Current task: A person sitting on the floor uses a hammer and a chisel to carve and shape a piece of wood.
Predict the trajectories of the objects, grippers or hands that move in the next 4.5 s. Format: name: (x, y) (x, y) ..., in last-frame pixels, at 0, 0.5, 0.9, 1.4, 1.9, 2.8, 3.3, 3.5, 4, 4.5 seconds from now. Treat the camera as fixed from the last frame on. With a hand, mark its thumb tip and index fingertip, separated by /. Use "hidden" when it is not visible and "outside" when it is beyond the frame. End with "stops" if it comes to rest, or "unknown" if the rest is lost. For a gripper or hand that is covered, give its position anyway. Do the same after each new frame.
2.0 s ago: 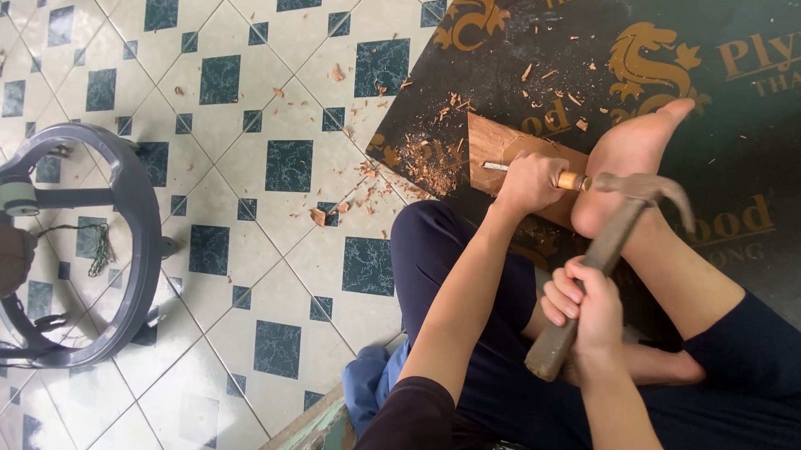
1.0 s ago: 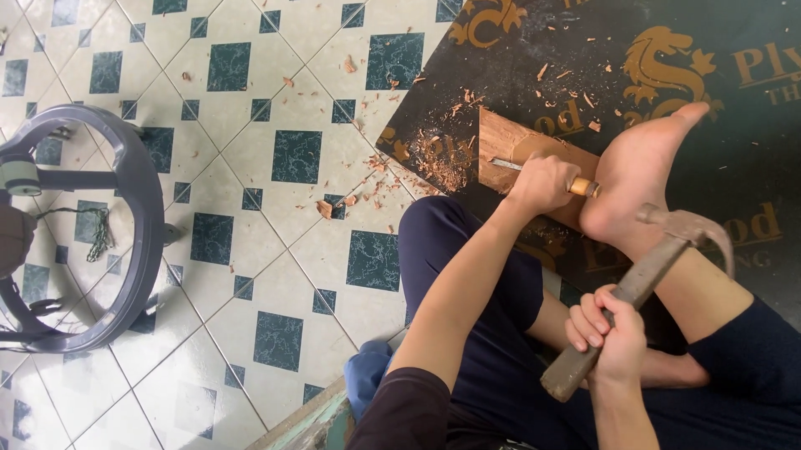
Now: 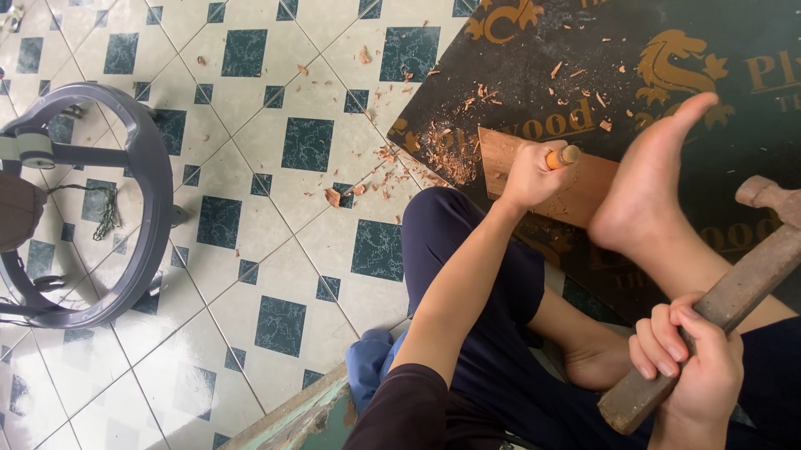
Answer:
claw hammer with wooden handle: (731, 297) (714, 286) (640, 279) (651, 276) (619, 267) (630, 259) (622, 248) (687, 260) (674, 248) (671, 245)
chisel with orange handle: (546, 162) (554, 178) (552, 188) (553, 181) (554, 186) (552, 182) (548, 179) stops
left hand: (575, 163)/(548, 173) (580, 180)/(566, 188) (579, 196)/(568, 197) (574, 187)/(568, 188) (576, 191)/(572, 188) (566, 186)/(562, 186) (562, 186)/(559, 188) stops
right hand: (677, 311)/(675, 324) (666, 302)/(666, 314) (610, 291)/(611, 304) (619, 290)/(622, 304) (601, 275)/(603, 288) (603, 273)/(614, 285) (599, 261)/(611, 277) (628, 270)/(642, 280) (621, 260)/(632, 278) (618, 262)/(637, 277)

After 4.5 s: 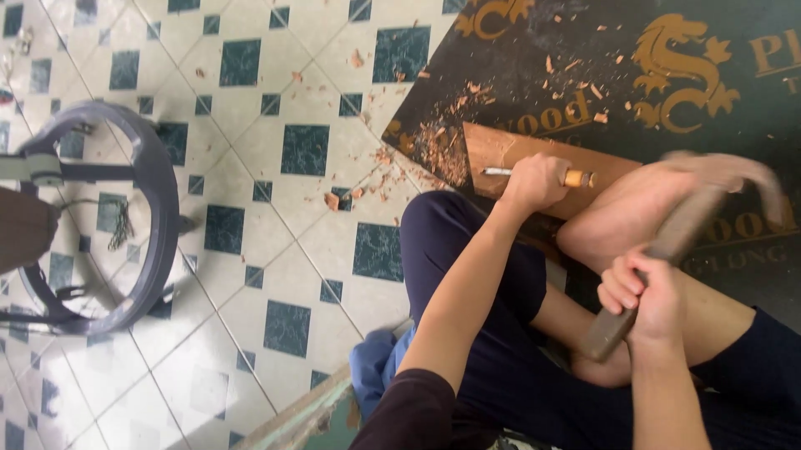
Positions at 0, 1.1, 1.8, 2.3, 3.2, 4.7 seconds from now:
claw hammer with wooden handle: (670, 245) (672, 245) (613, 243) (604, 247) (731, 357) (782, 431)
chisel with orange handle: (542, 175) (536, 168) (531, 172) (527, 175) (530, 162) hidden
reddish-brown wooden board with angled end: (546, 171) (546, 171) (546, 171) (546, 171) (546, 171) (604, 183)
left hand: (561, 185)/(554, 187) (550, 182)/(548, 182) (549, 181)/(543, 182) (545, 179)/(540, 181) (543, 171)/(495, 130) (647, 134)/(622, 103)
right hand: (616, 263)/(635, 279) (615, 258)/(622, 276) (587, 255)/(599, 269) (580, 252)/(597, 271) (693, 352)/(697, 379) (689, 422)/outside

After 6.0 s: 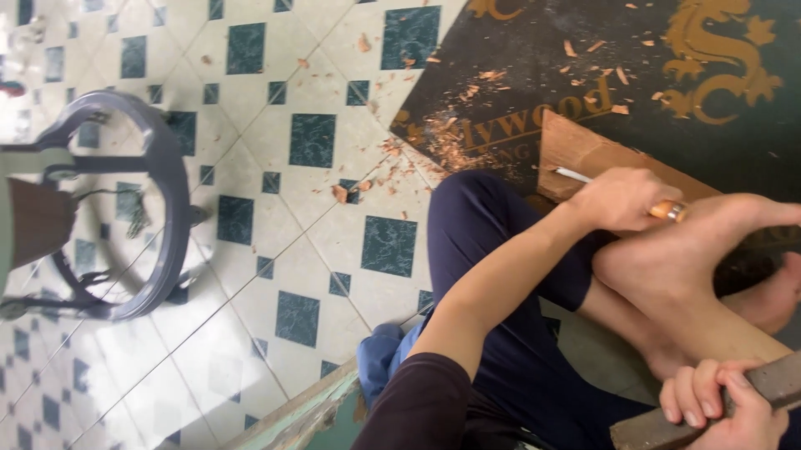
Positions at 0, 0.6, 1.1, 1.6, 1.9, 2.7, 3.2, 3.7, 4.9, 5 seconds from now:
claw hammer with wooden handle: (766, 385) hidden hidden hidden (717, 343) (687, 298) (689, 280) (705, 273) (724, 291) (722, 288)
chisel with orange handle: (621, 194) hidden hidden hidden (586, 204) (613, 179) (584, 166) (588, 171) (595, 171) (597, 171)

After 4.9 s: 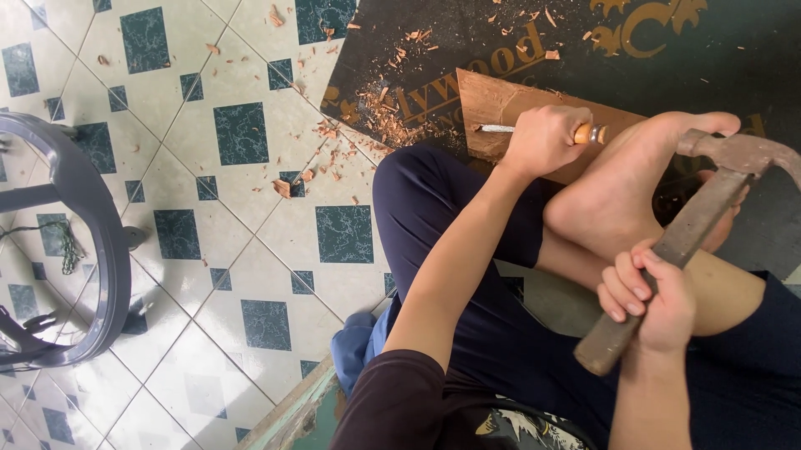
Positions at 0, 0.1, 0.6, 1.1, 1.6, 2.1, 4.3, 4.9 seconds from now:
claw hammer with wooden handle: (678, 243) (676, 239) (655, 238) (649, 240) (648, 233) (619, 232) hidden hidden
chisel with orange handle: (543, 131) (545, 132) (539, 134) (540, 136) (539, 135) (537, 139) (513, 104) (512, 105)
reddish-brown wooden board with angled end: (546, 130) (546, 130) (546, 130) (546, 130) (546, 130) (546, 130) (546, 130) (529, 123)
left hand: (587, 133)/(568, 139) (587, 134)/(567, 138) (577, 137)/(563, 138) (582, 139)/(563, 142) (577, 138)/(561, 141) (574, 140)/(563, 142) (546, 105)/(543, 108) unknown
right hand: (642, 258)/(642, 270) (626, 251)/(631, 269) (609, 248)/(620, 272) (604, 255)/(613, 270) (610, 249)/(620, 266) (590, 233)/(601, 253) unknown

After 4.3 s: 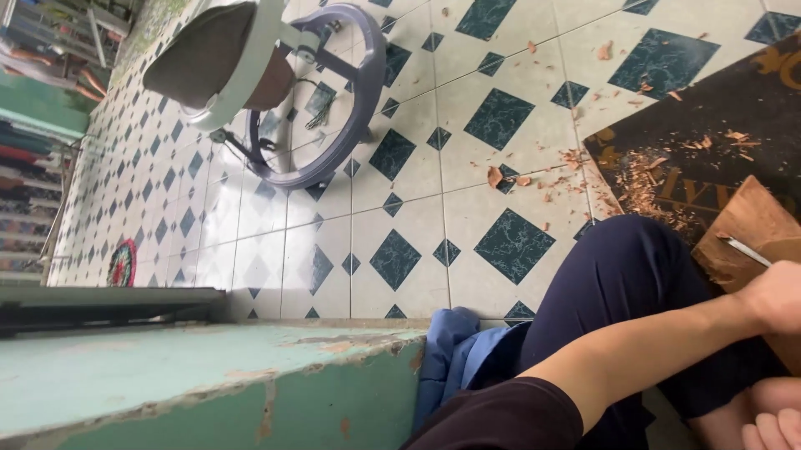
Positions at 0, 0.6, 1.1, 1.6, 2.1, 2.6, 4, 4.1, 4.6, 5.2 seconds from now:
chisel with orange handle: (773, 266) (777, 265) (780, 265) outside outside outside outside outside outside outside
reddish-brown wooden board with angled end: (770, 256) (779, 269) (787, 282) outside stops

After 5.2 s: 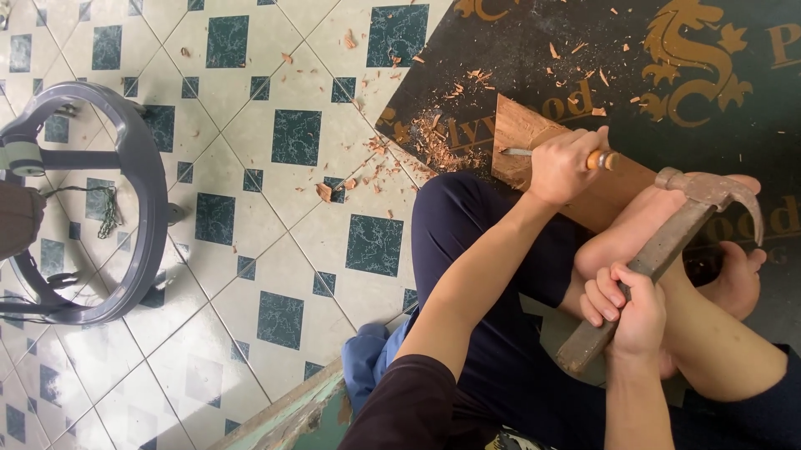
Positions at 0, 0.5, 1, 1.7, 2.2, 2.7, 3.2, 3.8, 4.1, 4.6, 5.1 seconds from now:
claw hammer with wooden handle: (653, 260) (669, 257) (667, 258) (634, 227) (682, 224) (658, 219) (644, 226) (640, 217) (662, 221) (661, 229) (628, 238)
chisel with orange handle: (561, 156) (559, 142) (564, 146) (562, 143) (566, 145) (556, 142) (550, 148) (545, 148) (548, 146) (546, 152) (546, 159)
left hand: (607, 134)/(590, 157) (594, 126)/(593, 143) (600, 141)/(598, 148) (603, 119)/(592, 141) (607, 122)/(593, 142) (591, 127)/(584, 143) (586, 140)/(575, 147) (582, 149)/(571, 151) (581, 153)/(571, 155) (582, 156)/(569, 161) (574, 164)/(576, 163)
right hand: (615, 271)/(627, 295) (626, 273)/(635, 296) (622, 272)/(632, 294) (608, 244)/(623, 263) (629, 243)/(644, 264) (612, 235)/(628, 264) (610, 233)/(624, 249) (609, 229)/(615, 245) (617, 230)/(623, 253) (629, 240)/(638, 262) (606, 240)/(610, 259)

